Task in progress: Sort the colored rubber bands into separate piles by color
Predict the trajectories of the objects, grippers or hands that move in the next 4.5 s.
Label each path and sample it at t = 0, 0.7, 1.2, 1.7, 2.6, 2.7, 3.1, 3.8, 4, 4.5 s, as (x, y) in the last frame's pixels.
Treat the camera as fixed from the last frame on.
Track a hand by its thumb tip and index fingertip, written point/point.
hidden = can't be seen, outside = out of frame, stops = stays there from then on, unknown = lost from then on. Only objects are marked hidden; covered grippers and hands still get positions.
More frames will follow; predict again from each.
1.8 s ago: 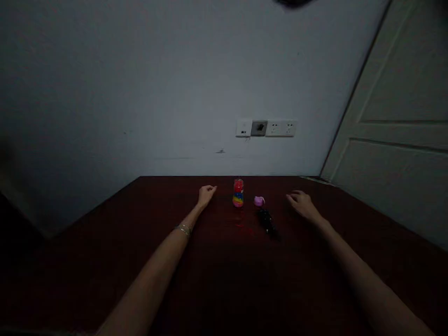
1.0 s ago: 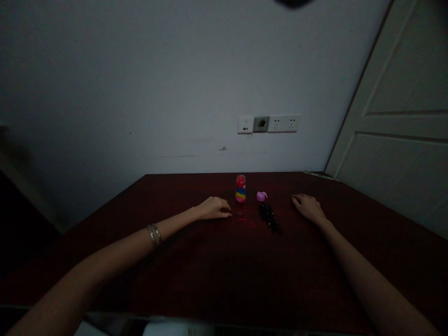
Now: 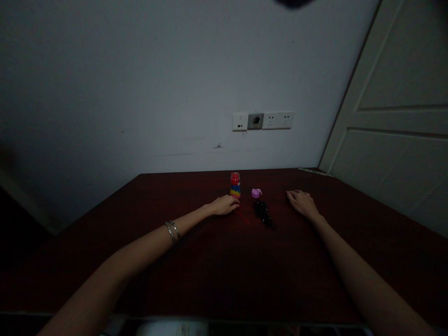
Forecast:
red rubber bands: hidden hidden hidden (243, 216) (237, 211) (235, 193) (235, 176) stops
red rubber bands: (246, 219) (246, 219) (246, 219) (247, 216) (245, 214) (245, 213) (244, 214) (244, 213) (244, 212) (244, 209)
left hand: (239, 207)/(240, 205) (240, 217)/(241, 212) (242, 219)/(240, 216) (239, 215)/(241, 217) (235, 208)/(236, 210) (236, 188)/(237, 189) (233, 172)/(234, 174) (219, 168)/(220, 175) (213, 179)/(215, 185) (213, 183)/(216, 189)
right hand: (287, 193)/(287, 195) (288, 192)/(288, 193) (247, 222)/(243, 210) (249, 215)/(245, 217) (250, 213)/(245, 216) (249, 213)/(245, 216) (249, 213)/(245, 217) (248, 214)/(245, 217) (248, 214)/(243, 215) (249, 208)/(243, 207)

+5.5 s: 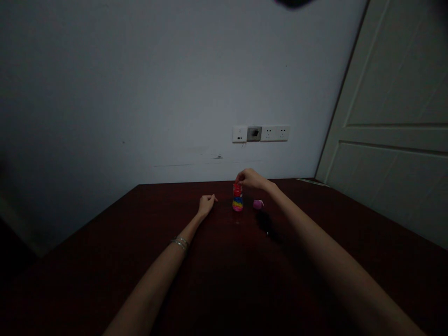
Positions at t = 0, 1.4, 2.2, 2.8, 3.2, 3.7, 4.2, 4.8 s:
left hand: (214, 195)/(218, 201) (217, 197)/(219, 204) (217, 198)/(219, 204) (216, 197)/(219, 200) (213, 166)/(219, 168) (270, 217)/(271, 213) (265, 216)/(266, 217) (263, 216)/(265, 216)

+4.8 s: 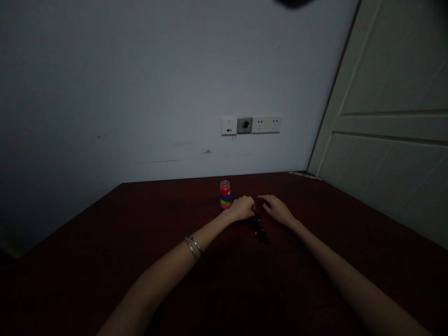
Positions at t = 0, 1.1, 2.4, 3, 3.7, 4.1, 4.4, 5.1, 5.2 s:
black rubber bands: (253, 213) (229, 174) (227, 176) (226, 182) stops
black rubber bands: hidden hidden hidden hidden hidden hidden (247, 216) (247, 210) (248, 204)
left hand: (252, 213)/(255, 213) (224, 175)/(227, 176) (226, 179)/(226, 177) (226, 181)/(225, 181) (212, 187)/(214, 190) (210, 188)/(213, 192) (210, 189)/(214, 193) (206, 186)/(214, 194) (205, 186)/(213, 194)
right hand: (264, 204)/(257, 198) (264, 204)/(257, 198) (264, 205)/(257, 199) (265, 205)/(257, 199) (262, 205)/(257, 205) (249, 220)/(247, 216) (251, 217)/(249, 218) (248, 209)/(249, 213) (247, 204)/(248, 207)

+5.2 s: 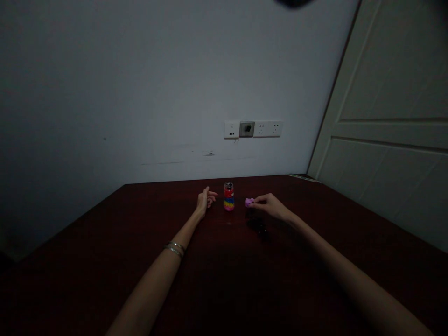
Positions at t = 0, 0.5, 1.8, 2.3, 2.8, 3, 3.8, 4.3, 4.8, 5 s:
black rubber bands: (251, 205) (230, 176) (229, 187) hidden hidden hidden hidden hidden hidden hidden
black rubber bands: hidden hidden hidden hidden hidden hidden (255, 220) (255, 219) (238, 178) (232, 177)
left hand: (209, 187)/(217, 196) (209, 187)/(217, 196) (210, 188)/(217, 197) (208, 188)/(213, 195) (202, 181)/(206, 185) (218, 165)/(222, 172) (256, 227)/(256, 220) (252, 220)/(255, 219) (236, 183)/(238, 182) (228, 179)/(230, 177)
right hand: (250, 205)/(251, 209) (229, 174)/(231, 178) (230, 177)/(231, 181) (272, 195)/(270, 196) (275, 204)/(272, 201) stops

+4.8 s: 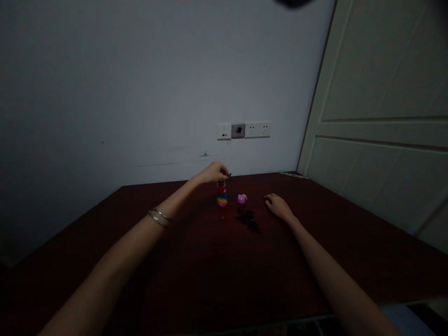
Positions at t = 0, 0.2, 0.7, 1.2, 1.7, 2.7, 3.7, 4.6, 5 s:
black rubber bands: (229, 175) (224, 175) (221, 181) (221, 183) hidden hidden hidden hidden hidden
black rubber bands: hidden hidden hidden hidden hidden (247, 214) (245, 201) (222, 180) (223, 181)
left hand: (227, 179)/(229, 179) (220, 176)/(222, 175) (219, 180)/(222, 180) (220, 173)/(219, 174) (204, 191)/(202, 198) stops
right hand: (267, 201)/(263, 198) (267, 201)/(263, 199) (267, 201)/(263, 199) (266, 201)/(264, 198) (267, 201)/(263, 198) (249, 215)/(248, 215) (246, 202)/(245, 203) (222, 179)/(220, 179) (222, 177)/(222, 179)

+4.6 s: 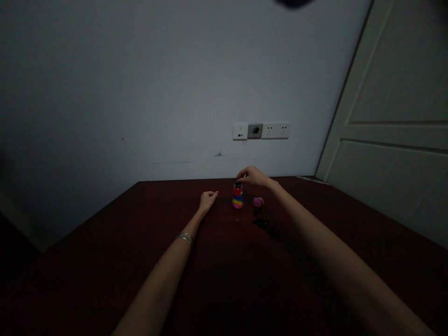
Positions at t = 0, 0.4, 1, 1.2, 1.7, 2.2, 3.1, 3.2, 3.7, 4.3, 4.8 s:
black rubber bands: hidden hidden hidden hidden hidden hidden hidden hidden (260, 220) (260, 220) (254, 189)
right hand: (238, 180)/(236, 180) (238, 178)/(238, 180) (240, 169)/(239, 181) (238, 171)/(239, 184) (227, 177)/(235, 188) (227, 186)/(237, 191) (254, 180)/(253, 183) (258, 186)/(256, 189) (265, 224)/(262, 217) (264, 222)/(259, 222) (257, 191)/(255, 190)

